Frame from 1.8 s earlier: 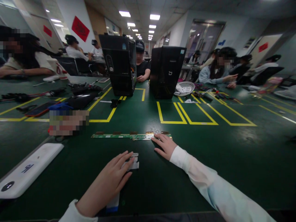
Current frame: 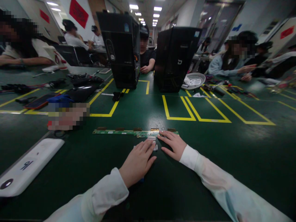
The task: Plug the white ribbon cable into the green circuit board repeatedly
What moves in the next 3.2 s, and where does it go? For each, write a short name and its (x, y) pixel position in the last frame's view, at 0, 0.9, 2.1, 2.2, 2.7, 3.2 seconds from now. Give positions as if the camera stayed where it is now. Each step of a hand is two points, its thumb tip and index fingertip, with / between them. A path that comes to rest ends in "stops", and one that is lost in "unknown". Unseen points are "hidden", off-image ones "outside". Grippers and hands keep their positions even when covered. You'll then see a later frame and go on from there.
left hand: (156, 157)/(156, 144) (149, 150)/(150, 139) (119, 163)/(117, 148) stops
right hand: (162, 148)/(157, 137) (162, 148)/(157, 137) (162, 148)/(157, 136) (162, 148)/(157, 136) (153, 154)/(148, 142) (154, 154)/(149, 142)

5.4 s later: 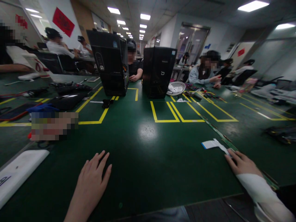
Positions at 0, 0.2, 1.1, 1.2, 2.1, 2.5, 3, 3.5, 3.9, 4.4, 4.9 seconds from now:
long green circuit board: hidden (222, 132) (216, 128) (216, 127) (216, 127) (216, 127) (216, 127) (219, 126) (218, 129) (210, 131) (208, 131)
white ribbon cable with blue tip: hidden (212, 135) (209, 132) (205, 131) (135, 149) (122, 170) (120, 174) stops

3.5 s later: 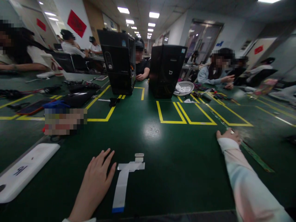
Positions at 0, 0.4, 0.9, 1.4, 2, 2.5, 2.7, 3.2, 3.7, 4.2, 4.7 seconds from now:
long green circuit board: (230, 130) (229, 133) (220, 135) (217, 135) (207, 135) (176, 132) (163, 131) (137, 135) (131, 134) stops
left hand: (115, 164)/(113, 152) (115, 164)/(112, 152) (115, 164)/(113, 152) (115, 164)/(112, 152) (115, 164)/(112, 152) (115, 164)/(112, 151) (115, 164)/(113, 152) (115, 165)/(112, 152) (115, 165)/(112, 152) (115, 164)/(112, 152) (128, 175)/(135, 160)
right hand: (217, 130)/(228, 128) (217, 131)/(224, 133) (219, 141)/(218, 137) (239, 143)/(249, 146) (230, 142)/(233, 139) (204, 142)/(201, 136) (191, 143)/(187, 137) (169, 147)/(165, 138) (158, 144)/(155, 136) (154, 146)/(151, 137) (154, 146)/(150, 137)

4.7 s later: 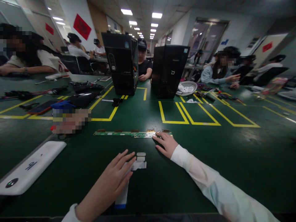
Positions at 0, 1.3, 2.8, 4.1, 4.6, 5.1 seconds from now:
long green circuit board: (133, 134) (133, 134) (135, 134) (135, 134) (136, 136) (162, 140)
white ribbon cable with blue tip: (128, 171) (140, 154) (138, 153) (138, 153) (141, 154) (171, 160)
left hand: (130, 173)/(137, 159) (152, 156)/(153, 144) (143, 147)/(145, 141) (118, 163)/(120, 151) stops
right hand: (156, 146)/(153, 137) (158, 147)/(154, 139) (159, 147)/(153, 138) (150, 153)/(145, 142) (152, 153)/(147, 142) (180, 158)/(174, 148)

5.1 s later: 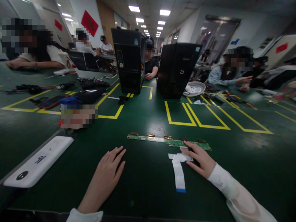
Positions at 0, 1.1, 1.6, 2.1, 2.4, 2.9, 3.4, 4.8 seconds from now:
long green circuit board: (168, 141) hidden (239, 139) (243, 138) stops
white ribbon cable with blue tip: (177, 162) hidden (226, 140) (228, 138) (228, 137) (228, 140) (215, 141) (135, 171)

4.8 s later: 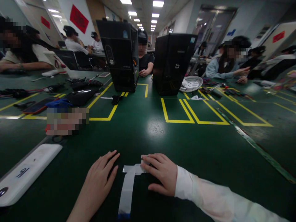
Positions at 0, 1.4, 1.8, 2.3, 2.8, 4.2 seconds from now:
long green circuit board: (242, 133) (238, 136) (227, 138) (225, 139) (223, 141) (155, 134)
right hand: (147, 191)/(141, 165) (225, 132)/(232, 133) (231, 143)/(230, 139) (250, 144)/(257, 145) (256, 143)/(264, 147) (193, 147)/(188, 140)

